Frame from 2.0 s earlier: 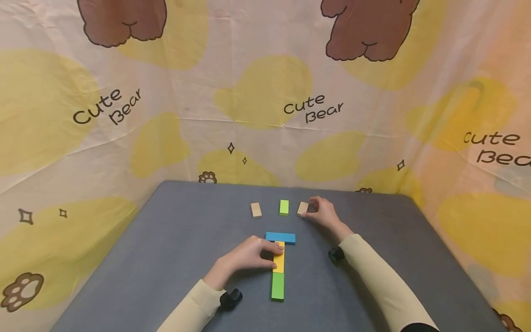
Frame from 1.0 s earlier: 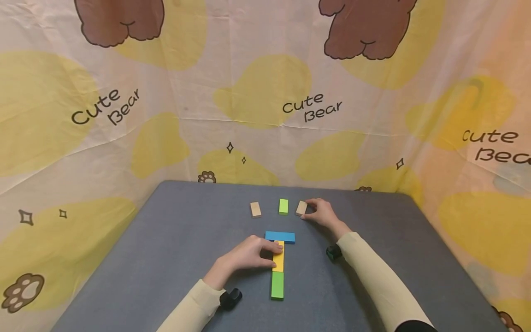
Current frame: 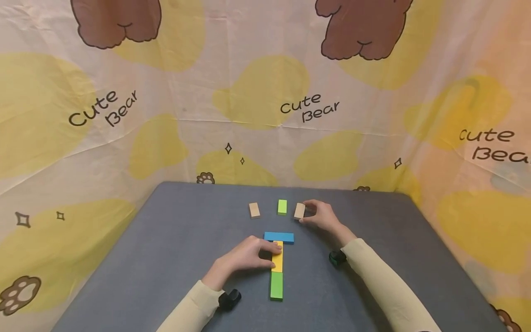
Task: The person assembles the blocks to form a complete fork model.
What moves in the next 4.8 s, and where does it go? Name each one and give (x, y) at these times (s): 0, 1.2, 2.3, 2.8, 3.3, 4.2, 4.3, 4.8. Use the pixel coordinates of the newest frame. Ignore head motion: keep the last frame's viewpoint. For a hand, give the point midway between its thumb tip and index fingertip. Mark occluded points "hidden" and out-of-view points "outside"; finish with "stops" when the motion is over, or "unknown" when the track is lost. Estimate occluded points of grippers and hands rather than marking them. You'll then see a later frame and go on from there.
small natural wood block: (300, 211) (296, 220) (294, 224) stops
right hand: (299, 213) (295, 221) (292, 226) (292, 226) (291, 228) (292, 227) (292, 227) (293, 222)

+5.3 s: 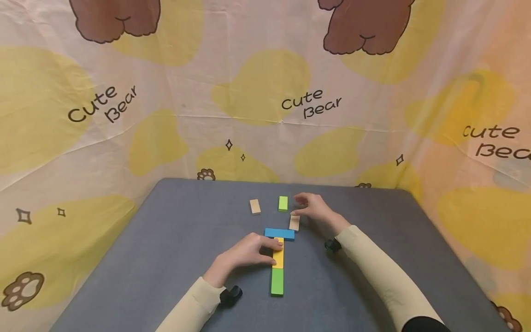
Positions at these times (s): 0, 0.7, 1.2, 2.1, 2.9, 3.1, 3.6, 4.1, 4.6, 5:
right hand: (290, 206) (285, 201) (282, 202) (282, 204) (282, 203) (282, 203) (282, 202) (278, 204) (276, 208) (277, 211)

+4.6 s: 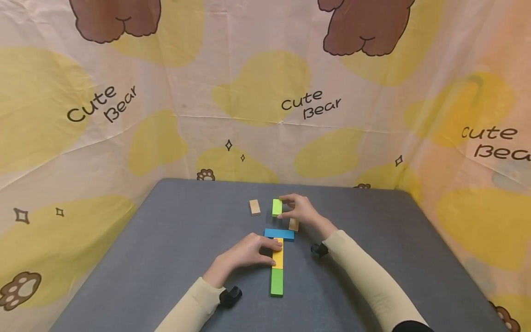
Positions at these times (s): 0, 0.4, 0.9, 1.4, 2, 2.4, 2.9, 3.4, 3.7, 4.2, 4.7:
small lime green block: (277, 207) (278, 211) (280, 215) (279, 216) (279, 219) stops
right hand: (275, 208) (276, 211) (278, 216) (278, 218) stops

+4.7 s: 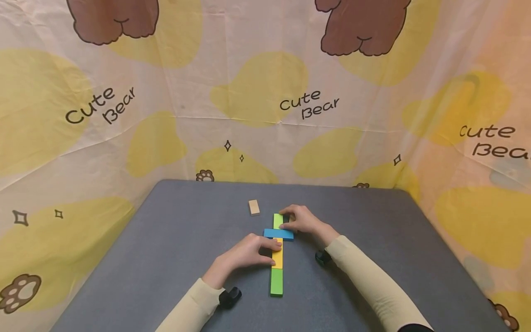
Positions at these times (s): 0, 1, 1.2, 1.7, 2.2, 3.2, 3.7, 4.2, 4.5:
right hand: (276, 222) (276, 222) (277, 220) (285, 221) (285, 227) stops

